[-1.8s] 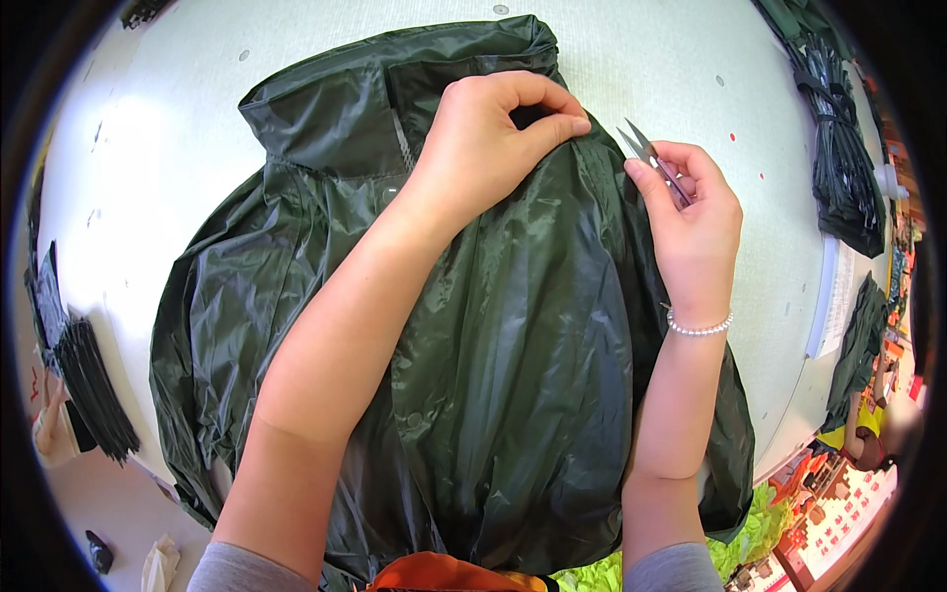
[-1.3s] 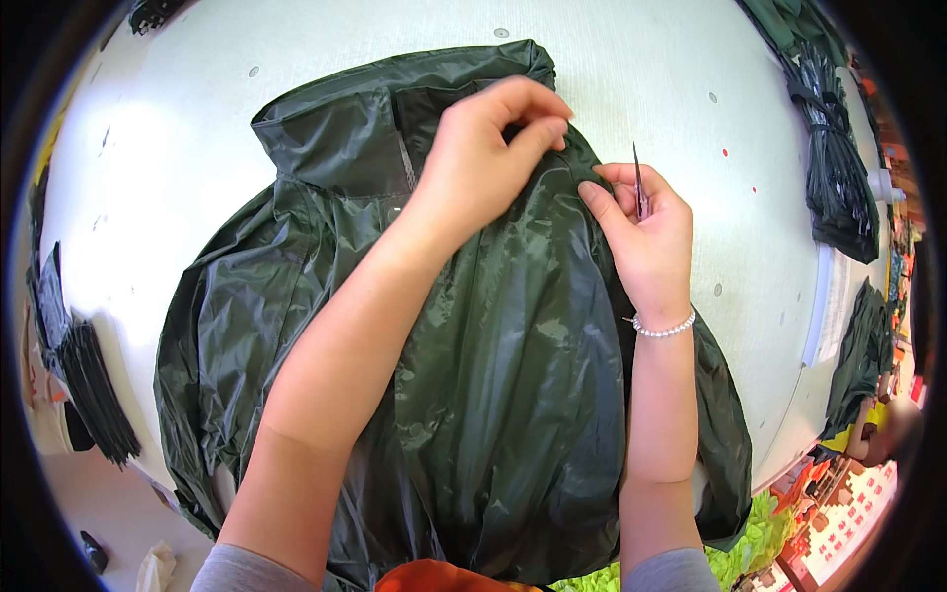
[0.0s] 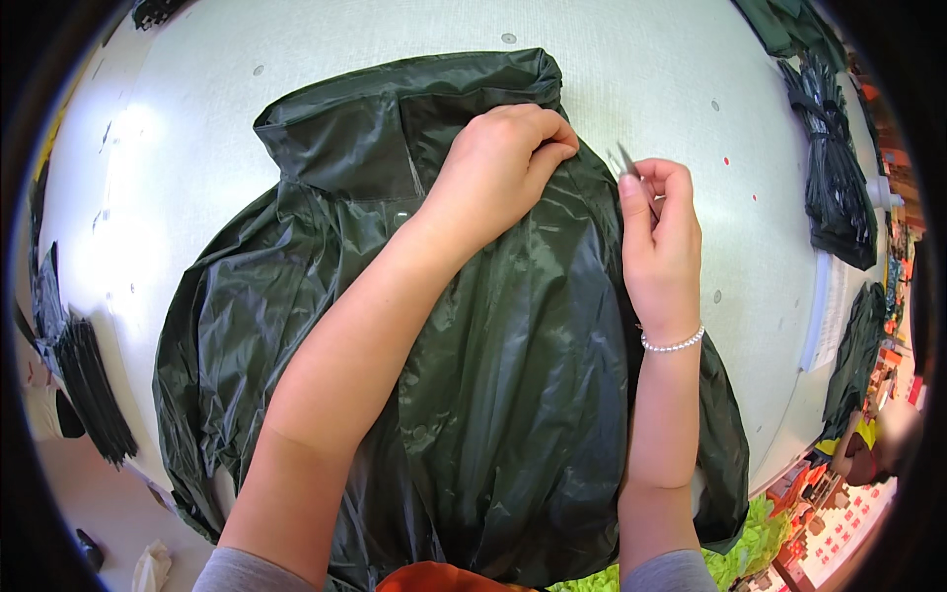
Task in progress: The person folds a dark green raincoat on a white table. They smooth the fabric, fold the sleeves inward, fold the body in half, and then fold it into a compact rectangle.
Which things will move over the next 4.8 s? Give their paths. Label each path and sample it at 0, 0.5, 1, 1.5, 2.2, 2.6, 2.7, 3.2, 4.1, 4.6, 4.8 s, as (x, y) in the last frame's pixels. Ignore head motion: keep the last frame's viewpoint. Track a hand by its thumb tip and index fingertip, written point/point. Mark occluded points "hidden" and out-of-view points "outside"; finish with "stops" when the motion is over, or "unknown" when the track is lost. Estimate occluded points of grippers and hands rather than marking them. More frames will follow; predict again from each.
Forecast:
small metal thread snips: (636, 176) (636, 168) (596, 187) (579, 177) (648, 164) (635, 198) (635, 200) (633, 195) (613, 180) (602, 172) (619, 151)
left hand: (565, 147)/(563, 137) (515, 68)/(525, 75) (545, 91)/(543, 98) (530, 72)/(532, 80) (564, 170)/(566, 161) (558, 152)/(552, 146) (558, 152)/(553, 145) (548, 119)/(540, 118) (560, 132)/(552, 126) stops
right hand: (620, 179)/(636, 174) (634, 176)/(639, 176) (590, 192)/(611, 178) (584, 186)/(600, 182) (628, 169)/(632, 170) (611, 206)/(619, 209) (610, 207)/(618, 213) (612, 200)/(623, 203) (638, 193)/(639, 189) (591, 172)/(597, 171) (593, 166)/(596, 168)

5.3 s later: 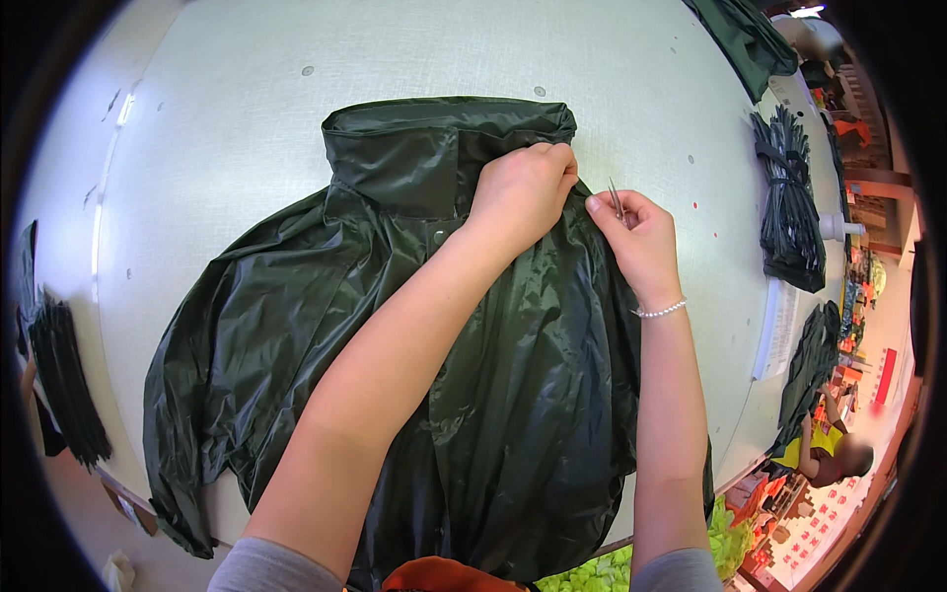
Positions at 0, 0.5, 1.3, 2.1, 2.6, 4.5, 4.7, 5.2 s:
dark green raincoat: (448, 407) (453, 421) (439, 461) (431, 443) (430, 428) (450, 452) (457, 475) (470, 459)
small metal thread snips: (618, 206) (703, 402) (741, 463) (741, 463) (741, 463) hidden hidden hidden
left hand: (568, 176)/(563, 171) (509, 359)/(493, 358) (341, 568)/(298, 557) (413, 458)/(386, 445) (433, 446)/(423, 462) (376, 516)/(345, 498) (442, 547)/(412, 538) (455, 563)/(439, 569)
right hand: (597, 199)/(600, 204) (683, 399)/(685, 391) (603, 510)/(633, 477) (446, 459)/(457, 444) (425, 457)/(437, 448) (531, 511)/(553, 495) (483, 552)/(491, 544) (456, 573)/(464, 570)

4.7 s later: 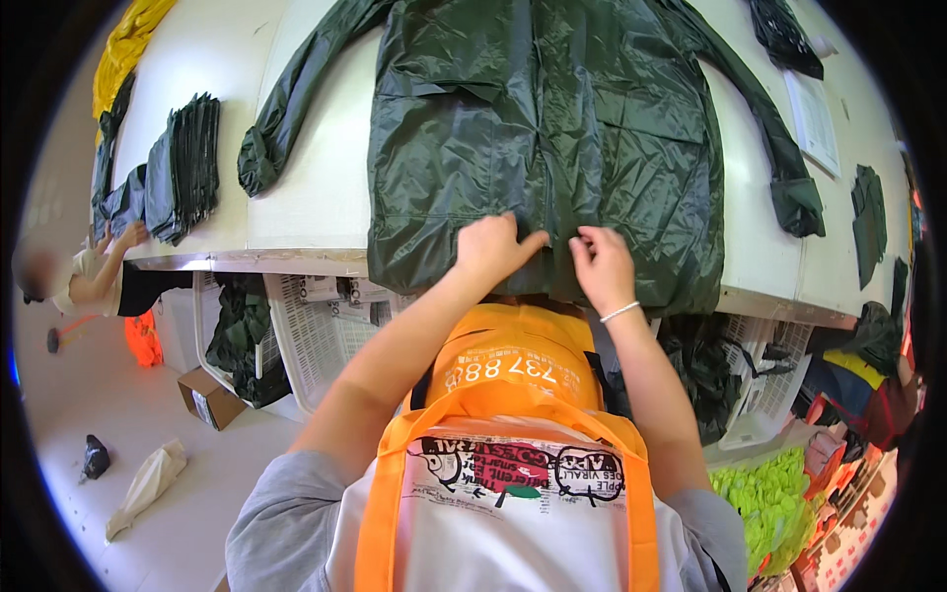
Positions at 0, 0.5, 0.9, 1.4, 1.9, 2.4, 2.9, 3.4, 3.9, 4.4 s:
dark green raincoat: (543, 74) (555, 90) (543, 84) (535, 99) (535, 99) (535, 99) (553, 81) (525, 80) (531, 83) (521, 84)
small metal thread snips: hidden hidden hidden hidden hidden (626, 77) (479, 90) (418, 84) (379, 119) (363, 137)
left hand: (535, 229)/(504, 225) (548, 242)/(529, 262) (541, 238)/(529, 262) (541, 213)/(548, 174) (535, 247)/(540, 204) (538, 241)/(535, 199) (407, 130)/(392, 125) (392, 147)/(378, 142) (390, 148)/(388, 148) (389, 144)/(390, 147)
right hand: (578, 237)/(586, 231) (549, 265)/(557, 264) (536, 272)/(549, 267) (603, 233)/(607, 237) (786, 157)/(792, 167) (611, 92)/(598, 96) (501, 108)/(516, 103) (439, 108)/(432, 121) (410, 140)/(431, 133) (400, 156)/(409, 150)

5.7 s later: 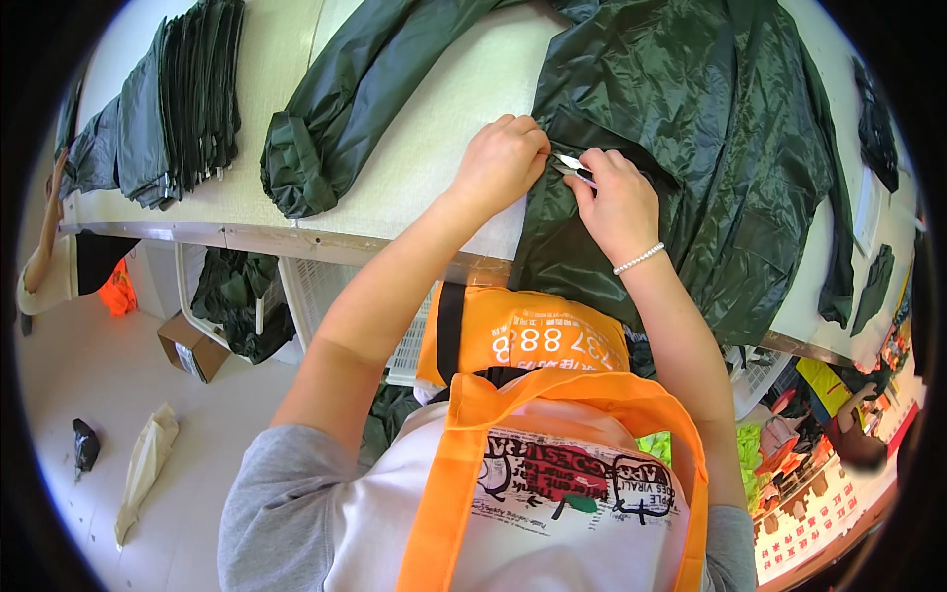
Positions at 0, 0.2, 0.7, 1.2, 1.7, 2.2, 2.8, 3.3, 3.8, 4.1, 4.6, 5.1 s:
dark green raincoat: (710, 126) (714, 122) (718, 125) (718, 106) (721, 107) (725, 110) (709, 117) (705, 114) (719, 151) (759, 236) (730, 227) (743, 252)
small metal thread snips: (574, 169) (577, 169) (571, 169) (582, 168) (577, 165) (554, 147) (631, 136) (682, 132) (653, 211) (652, 218) (664, 292) (643, 346)
left hand: (539, 158)/(543, 151) (541, 158)/(546, 152) (539, 155)/(541, 153) (508, 133)/(510, 128) (532, 141)/(530, 134) (529, 136)/(527, 133) (488, 231)/(483, 219) (617, 235)/(639, 186) (294, 172)/(252, 187) (393, 235)/(384, 232) (529, 361)/(540, 341) (574, 304)/(572, 293)
right hand: (572, 177)/(589, 171) (576, 177)/(595, 171) (571, 180)/(584, 173) (581, 171)/(600, 160) (570, 174)/(587, 163) (558, 157)/(569, 150) (673, 189)/(686, 182) (661, 135)/(675, 149) (646, 209)/(638, 192) (628, 217)/(625, 187) (624, 301)/(631, 297) (607, 349)/(615, 325)

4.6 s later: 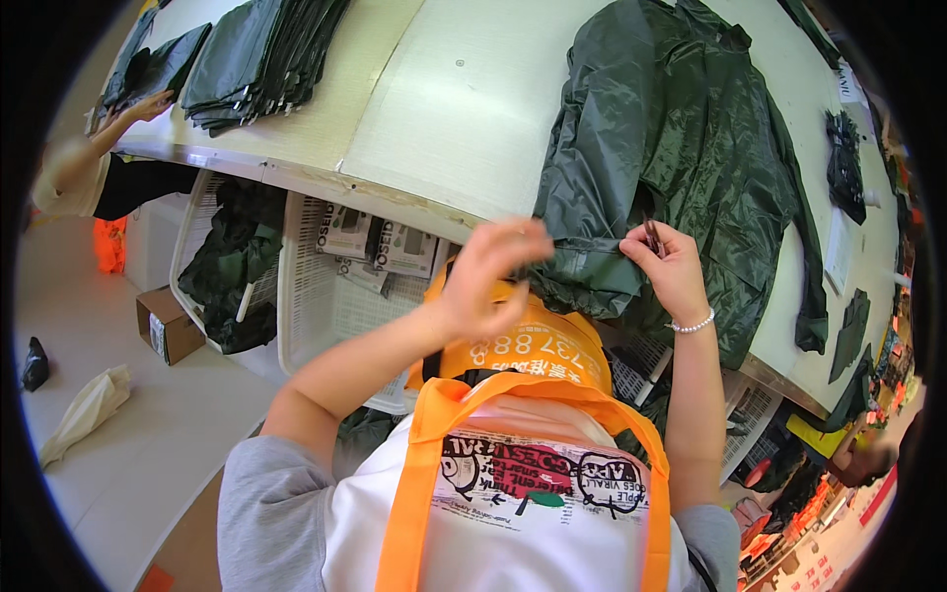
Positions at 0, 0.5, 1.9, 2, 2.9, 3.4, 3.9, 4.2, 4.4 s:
dark green raincoat: (695, 170) (708, 186) (711, 156) (715, 152) (716, 155) (725, 135) (737, 126) (733, 126) (730, 130)
small metal thread snips: (653, 238) (639, 266) (646, 182) (655, 186) (694, 180) (706, 185) (684, 154) (695, 157) (702, 173)
left hand: (538, 283)/(553, 250) (580, 237)/(576, 238) (601, 152)/(596, 155) (595, 143)/(592, 147) (623, 154)/(625, 132) (625, 125)/(623, 99) (639, 118)/(636, 94) (644, 130)/(641, 101) (630, 151)/(647, 128)
right hand: (620, 245)/(625, 246) (609, 273)/(615, 240) (633, 196)/(644, 171) (624, 203)/(635, 171) (658, 170)/(670, 143) (690, 187)/(706, 175) (671, 161)/(694, 148) (681, 164)/(706, 148) (666, 178)/(689, 148)

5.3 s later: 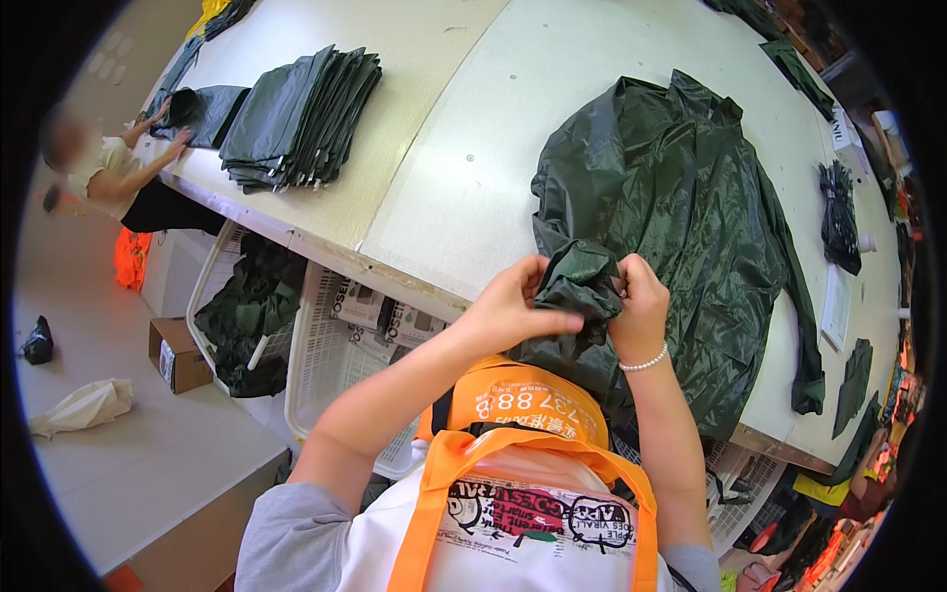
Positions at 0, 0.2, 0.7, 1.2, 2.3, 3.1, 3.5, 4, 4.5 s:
dark green raincoat: (678, 244) (675, 248) (671, 260) (664, 261) (663, 245) (678, 265) stops
small metal thread snips: hidden hidden (694, 320) (634, 345) (576, 334) (725, 343) (701, 315) (695, 311) (730, 351)
left hand: (571, 328)/(562, 275) (499, 221)/(492, 216) (494, 261)/(490, 254) (496, 247)/(476, 219) (508, 317)/(499, 313) (681, 314)/(679, 297) (681, 306)/(676, 303) (680, 307)/(676, 304) (610, 423)/(593, 424)
right hand: (606, 281)/(625, 284) (582, 315)/(602, 316) (667, 315)/(679, 322) (613, 335)/(628, 341) (556, 345)/(576, 331) (723, 348)/(730, 336) (699, 325)/(708, 319) (695, 320)/(700, 317) (738, 351)/(741, 339)

